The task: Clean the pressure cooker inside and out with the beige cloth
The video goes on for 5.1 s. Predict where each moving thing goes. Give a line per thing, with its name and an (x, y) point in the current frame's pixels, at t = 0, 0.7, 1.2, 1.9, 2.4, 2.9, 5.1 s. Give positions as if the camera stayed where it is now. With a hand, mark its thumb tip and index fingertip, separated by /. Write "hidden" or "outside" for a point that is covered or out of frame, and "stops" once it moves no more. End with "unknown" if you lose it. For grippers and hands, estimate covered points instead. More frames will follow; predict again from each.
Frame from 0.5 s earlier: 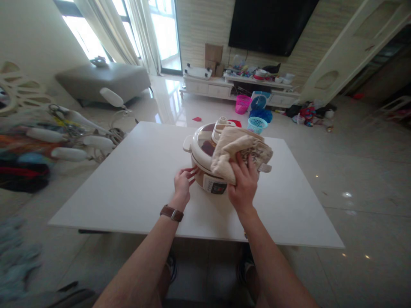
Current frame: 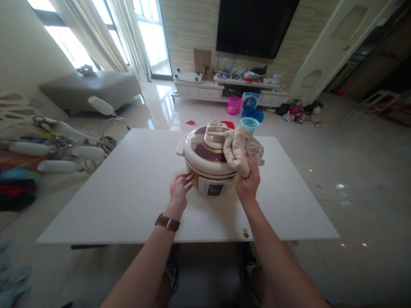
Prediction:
beige patterned cloth: (243, 150) (246, 149) (242, 154) (228, 159) (220, 152) (202, 160) hidden
left hand: (186, 180)/(186, 177) (187, 181)/(187, 178) (188, 181)/(187, 178) (188, 179)/(186, 176) (188, 180)/(186, 177) (170, 178)/(167, 176) unknown
right hand: (242, 169)/(241, 154) (248, 163)/(251, 152) (242, 174)/(246, 159) (222, 178)/(218, 162) (220, 172)/(212, 155) (197, 183)/(189, 171) (255, 172)/(249, 174)

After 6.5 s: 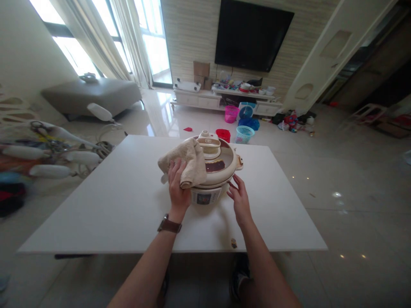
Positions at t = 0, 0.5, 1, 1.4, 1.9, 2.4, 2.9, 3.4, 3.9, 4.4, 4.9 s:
beige patterned cloth: (184, 163) (174, 188) (172, 181) (183, 190) (172, 178) (169, 178) (195, 173) (170, 170) (181, 195) (183, 194) (172, 185)
left hand: (190, 177)/(187, 164) (182, 189)/(181, 185) (180, 184)/(178, 180) (193, 198)/(190, 192) (182, 182)/(179, 177) (176, 181)/(176, 179) (203, 188)/(201, 177) (179, 178)/(176, 172) (188, 196)/(184, 192) (190, 196)/(187, 192) (179, 189)/(177, 185)
right hand: (230, 187)/(233, 175) (225, 188)/(232, 173) (225, 188)/(232, 173) (225, 187)/(232, 173) (225, 188)/(231, 174) (225, 188)/(231, 174) (225, 189)/(232, 174) (225, 190)/(231, 174) (243, 175)/(245, 169) (253, 177)/(245, 169) (249, 193)/(245, 189)

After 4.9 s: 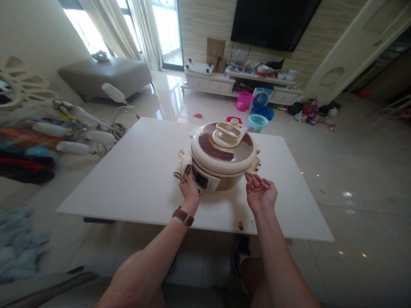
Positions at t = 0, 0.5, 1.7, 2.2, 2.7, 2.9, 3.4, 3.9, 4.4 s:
beige patterned cloth: (185, 167) (198, 181) (191, 174) (187, 157) (195, 165) (191, 158) (216, 148) (222, 146) (224, 147)
left hand: (191, 171)/(189, 167) (206, 184)/(202, 180) (201, 176)/(197, 173) (194, 162)/(191, 158) (204, 170)/(201, 165) (199, 163)/(197, 160) (222, 160)/(224, 151) (226, 162)/(235, 149) (226, 162)/(234, 151)
right hand: (261, 181)/(257, 176) (258, 166)/(256, 166) (255, 165)/(249, 171) (241, 176)/(232, 183) (238, 169)/(227, 176) (233, 167)/(221, 174) (241, 175)/(232, 183) (245, 172)/(240, 176) (244, 172)/(241, 174)

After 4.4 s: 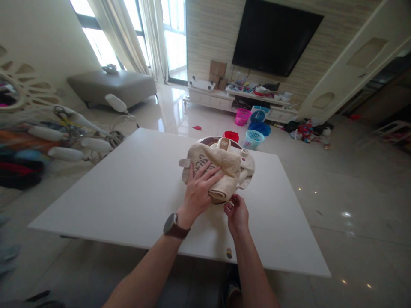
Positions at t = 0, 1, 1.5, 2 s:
beige patterned cloth: (214, 169) (186, 175) (193, 191) (183, 181)
left hand: (215, 185)/(224, 173) (195, 183)/(191, 174) (200, 194)/(197, 189) (189, 183)/(187, 179)

